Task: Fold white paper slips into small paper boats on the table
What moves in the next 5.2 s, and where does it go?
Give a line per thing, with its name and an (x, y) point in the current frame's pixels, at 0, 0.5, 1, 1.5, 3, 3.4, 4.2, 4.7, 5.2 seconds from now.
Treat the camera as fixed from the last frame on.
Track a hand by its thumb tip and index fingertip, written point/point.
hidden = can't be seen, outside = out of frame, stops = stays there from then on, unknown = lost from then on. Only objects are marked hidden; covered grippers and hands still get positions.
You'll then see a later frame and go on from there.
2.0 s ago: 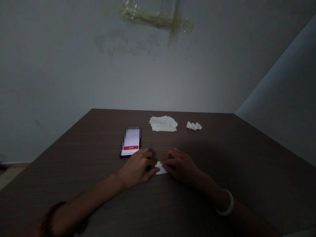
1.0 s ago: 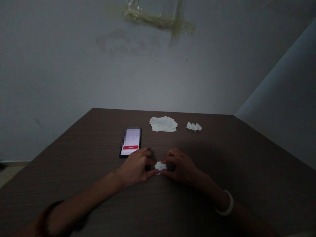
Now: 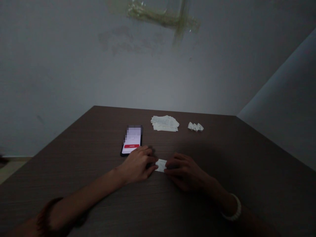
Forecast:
left hand: (157, 167)/(159, 162) (157, 168)/(158, 162) (157, 169)/(159, 163) (156, 169)/(159, 163) (156, 168)/(160, 162) (156, 167)/(158, 164) (157, 166)/(160, 165) (158, 167)/(161, 168) (154, 170)/(160, 175)
right hand: (169, 176)/(165, 176) (170, 179)/(160, 177) (174, 178)/(167, 180) (174, 175)/(168, 175) (170, 163)/(168, 159) (166, 168)/(167, 163) (166, 166)/(167, 165) (170, 169)/(169, 167) (173, 168)/(169, 172)

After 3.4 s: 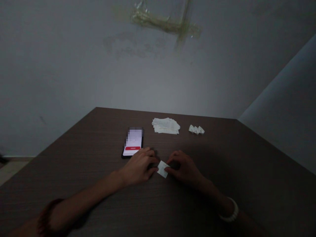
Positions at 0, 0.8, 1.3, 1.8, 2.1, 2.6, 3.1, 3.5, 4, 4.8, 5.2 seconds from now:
left hand: (158, 169)/(159, 167) (158, 169)/(161, 167) (159, 169)/(163, 171) (156, 172)/(162, 178) (155, 175)/(161, 179) (154, 175)/(163, 180) (153, 175)/(158, 180) (153, 177)/(157, 181) (153, 177)/(159, 178) stops
right hand: (167, 170)/(168, 166) (167, 169)/(169, 168) (171, 172)/(170, 170) (175, 171)/(170, 175) (177, 172)/(169, 176) (169, 173)/(171, 174) (169, 176)/(166, 175) (169, 175)/(167, 175) (169, 175)/(168, 176) (174, 180)/(169, 180) (177, 178)/(170, 177)

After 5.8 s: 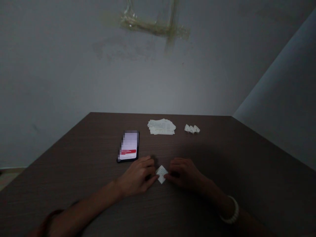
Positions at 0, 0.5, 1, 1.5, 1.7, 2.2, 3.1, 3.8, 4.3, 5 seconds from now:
left hand: (158, 176)/(153, 180) (158, 180)/(159, 180) (157, 179)/(159, 180) (158, 177)/(156, 181) (157, 178)/(153, 181) (156, 178)/(151, 182) (156, 174)/(151, 181) (157, 177)/(152, 180) (157, 176)/(158, 168) (154, 170)/(155, 174)
right hand: (166, 176)/(171, 177) (168, 179)/(166, 180) (170, 177)/(172, 181) (166, 176)/(171, 177) (167, 176)/(171, 177) (166, 176)/(170, 177) (164, 178)/(171, 178) (164, 183)/(170, 176) (163, 183)/(166, 173) (168, 170)/(166, 173)

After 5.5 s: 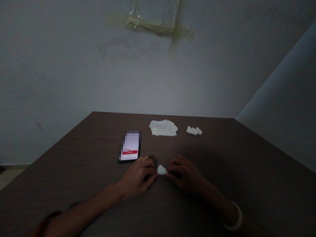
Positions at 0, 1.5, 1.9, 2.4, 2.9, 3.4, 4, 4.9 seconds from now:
left hand: (156, 175)/(157, 178) (155, 171)/(153, 174) (156, 171)/(156, 171) (158, 172)/(156, 172) (157, 173)/(156, 172) (160, 174)/(158, 175) stops
right hand: (168, 176)/(167, 173) (167, 172)/(170, 173) (167, 172)/(168, 171) (166, 172)/(167, 170) (165, 173)/(167, 172) (165, 175)/(165, 172) (164, 171)/(166, 172) (165, 169)/(167, 171)

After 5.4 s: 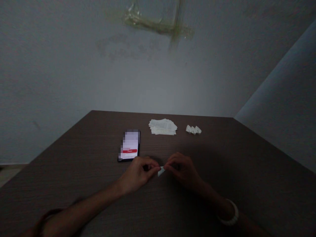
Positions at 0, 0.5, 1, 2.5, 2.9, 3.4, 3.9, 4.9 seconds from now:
folded white paper slip: (161, 170) (162, 169) (163, 170) (161, 164) (161, 167) (161, 167) (161, 169) (160, 173)

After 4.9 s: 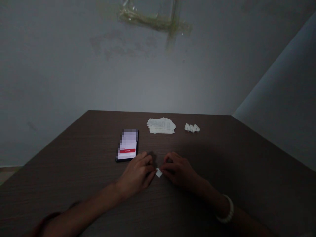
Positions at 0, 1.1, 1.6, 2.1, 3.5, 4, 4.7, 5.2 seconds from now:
folded white paper slip: (159, 172) (159, 172) (159, 172) (159, 166) (158, 166) (157, 166) (158, 168) (159, 168)
left hand: (155, 170)/(155, 174) (154, 172)/(148, 176) (154, 172)/(150, 174) (152, 168)/(153, 167) (157, 167)/(159, 166) (158, 168)/(158, 166) (156, 167)/(158, 163) (156, 167)/(161, 165)
right hand: (164, 171)/(162, 172) (164, 172)/(168, 170) (164, 175)/(165, 170) (165, 169)/(166, 169) (162, 173)/(160, 166) stops

